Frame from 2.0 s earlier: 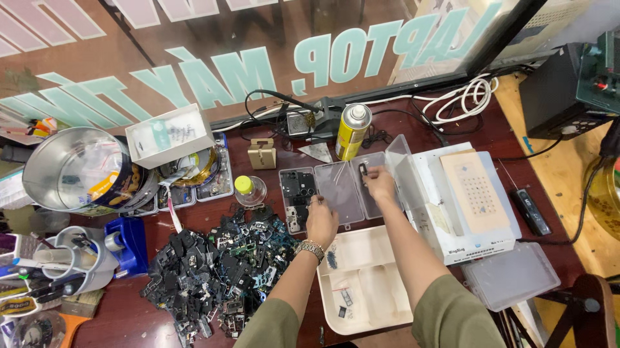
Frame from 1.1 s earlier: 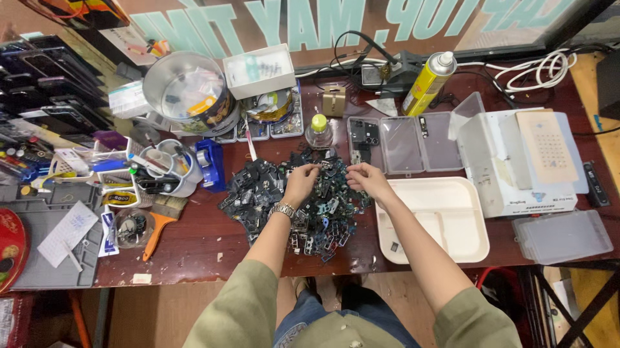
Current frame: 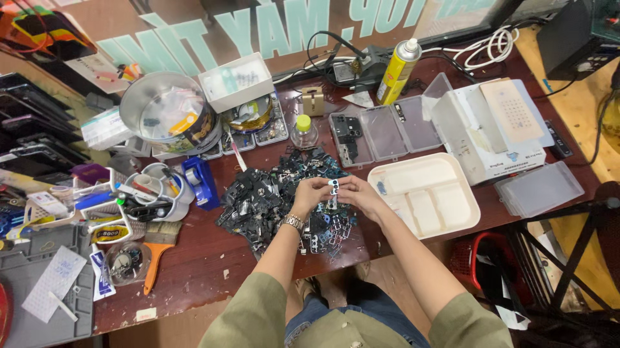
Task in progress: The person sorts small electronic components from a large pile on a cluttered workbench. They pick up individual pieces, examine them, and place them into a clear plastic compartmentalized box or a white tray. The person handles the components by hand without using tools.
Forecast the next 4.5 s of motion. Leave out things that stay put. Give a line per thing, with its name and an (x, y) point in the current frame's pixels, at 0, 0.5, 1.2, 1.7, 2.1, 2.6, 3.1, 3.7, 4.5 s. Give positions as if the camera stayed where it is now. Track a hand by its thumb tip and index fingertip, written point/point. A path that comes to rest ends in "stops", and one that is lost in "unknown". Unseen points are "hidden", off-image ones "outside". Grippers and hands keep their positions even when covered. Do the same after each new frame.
light blue camera lens cover: (333, 186) (383, 139) (358, 116) (364, 112) stops
left hand: (331, 187)/(332, 183) (373, 156)/(373, 140) (370, 148)/(364, 129) (316, 165)/(315, 162) (291, 197)/(291, 192) (296, 198)/(293, 190) (307, 194)/(306, 182) (309, 175)/(313, 179) (313, 166)/(314, 167)
right hand: (341, 190)/(338, 184) (388, 142)/(387, 137) (367, 125)/(364, 118) (344, 173)/(341, 169) (319, 205)/(319, 198) (321, 200)/(329, 195) (330, 196)/(335, 183) (326, 172)/(323, 170) (366, 145)/(363, 144)

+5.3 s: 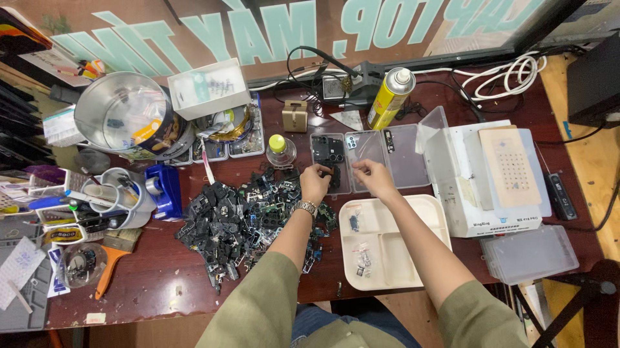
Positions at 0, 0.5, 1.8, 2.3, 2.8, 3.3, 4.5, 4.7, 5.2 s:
black phone bracket with metal contacts: hidden hidden (233, 222) (242, 219) (253, 213) (267, 204) (333, 170) (320, 165) (321, 162)
left hand: (328, 177)/(327, 171) (319, 183)/(316, 171) (220, 237)/(218, 223) (234, 217)/(241, 221) (243, 215)/(253, 204) (263, 206)/(269, 197) (311, 196)/(312, 182) stops
right hand: (355, 172)/(354, 167) (344, 194)/(341, 193) (242, 229)/(253, 218) (247, 226)/(253, 218) (266, 221)/(269, 208) (279, 209)/(280, 198) (333, 176)/(336, 171) (318, 171)/(323, 166) (322, 168)/(327, 162)

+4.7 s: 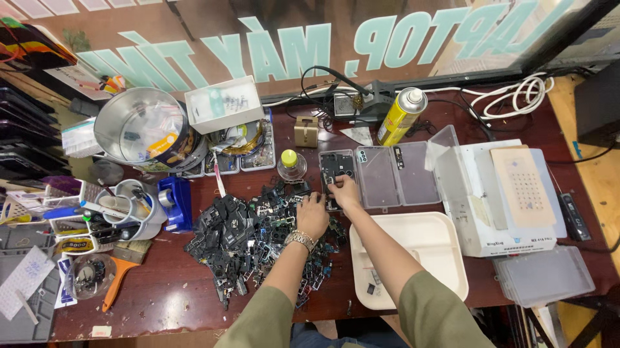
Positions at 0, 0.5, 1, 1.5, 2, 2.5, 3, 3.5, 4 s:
black phone speaker module: hidden hidden hidden hidden hidden hidden hidden (343, 172) (411, 160)
left hand: (322, 213)/(322, 195) (325, 209)/(324, 199) (327, 206)/(324, 201) (325, 194)/(320, 191) (386, 188)/(389, 176) (334, 179)/(330, 175) (325, 193)/(325, 188) (327, 184)/(327, 180) (401, 200)/(409, 179)
right hand: (330, 186)/(334, 181) (334, 183)/(339, 177) (333, 185)/(338, 180) (336, 185)/(341, 180) (407, 165)/(412, 162) (343, 179)/(341, 178) (327, 184)/(336, 178) (334, 174)/(343, 174) (414, 163)/(417, 161)

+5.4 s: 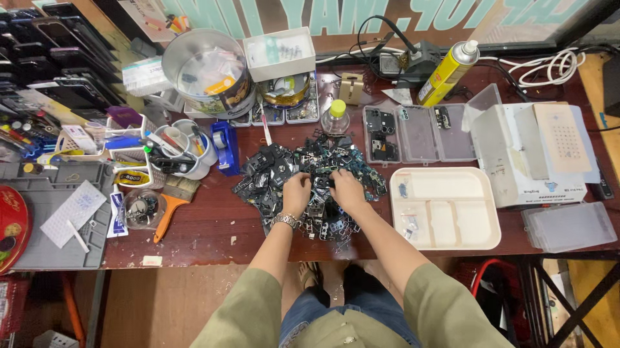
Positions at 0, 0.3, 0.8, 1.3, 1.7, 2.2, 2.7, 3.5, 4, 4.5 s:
black plastic motherboard cover: hidden hidden (336, 173) (356, 164) (367, 153) (392, 152) (424, 129) (404, 127) (408, 124) (410, 124)
left hand: (308, 179)/(308, 176) (311, 183)/(311, 181) (330, 173)/(329, 170) (344, 163)/(344, 160) (351, 156)/(351, 149) (384, 153)/(385, 148) (404, 162)/(407, 142) (402, 156)/(403, 144) (406, 147)/(407, 139) (330, 158)/(329, 154)
right hand: (332, 191)/(333, 180) (333, 188)/(335, 182) (346, 176)/(347, 170) (368, 162)/(366, 159) (386, 156)/(384, 149) (398, 154)/(399, 148) (424, 131)/(428, 127) (410, 125)/(409, 119) (413, 125)/(413, 121) (353, 161)/(350, 159)

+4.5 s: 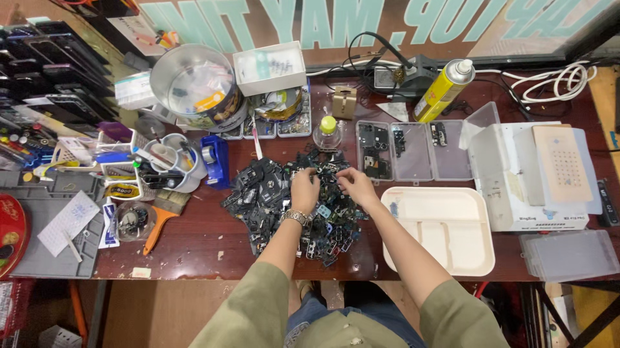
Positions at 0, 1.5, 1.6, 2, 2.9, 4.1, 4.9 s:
left hand: (315, 177)/(315, 171) (311, 184)/(310, 180) (314, 187)/(312, 183) (322, 175)/(320, 170) (383, 158)/(383, 151) (368, 149)/(367, 148) (308, 189)/(310, 186)
right hand: (341, 179)/(338, 176) (351, 184)/(351, 182) (354, 186)/(354, 183) (350, 181)/(348, 177) (400, 157)/(402, 153) (381, 150)/(376, 146) (325, 214)/(325, 206)

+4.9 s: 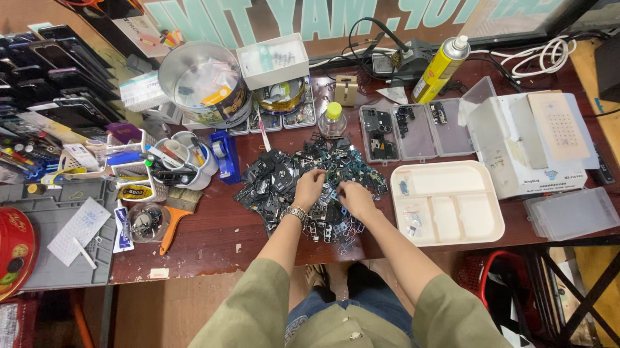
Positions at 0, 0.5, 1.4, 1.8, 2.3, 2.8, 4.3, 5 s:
small square camera frame: hidden (347, 177) (360, 166) (367, 164) (425, 174) (426, 178) (481, 155) (418, 115)
small green circuit board: hidden hidden hidden (350, 164) (408, 174) (414, 179) hidden (477, 177)
left hand: (322, 175)/(323, 173) (322, 173)/(323, 169) (333, 168)/(331, 165) (346, 163)/(346, 158) (396, 170)/(398, 167) (393, 169)/(396, 166) (458, 174)/(463, 168) (409, 132)/(403, 123)
right hand: (340, 199)/(339, 191) (349, 179)/(349, 177) (363, 167)/(361, 165) (362, 160)/(364, 162) (412, 173)/(414, 171) (417, 182)/(420, 182) (478, 151)/(472, 150) (419, 121)/(423, 115)

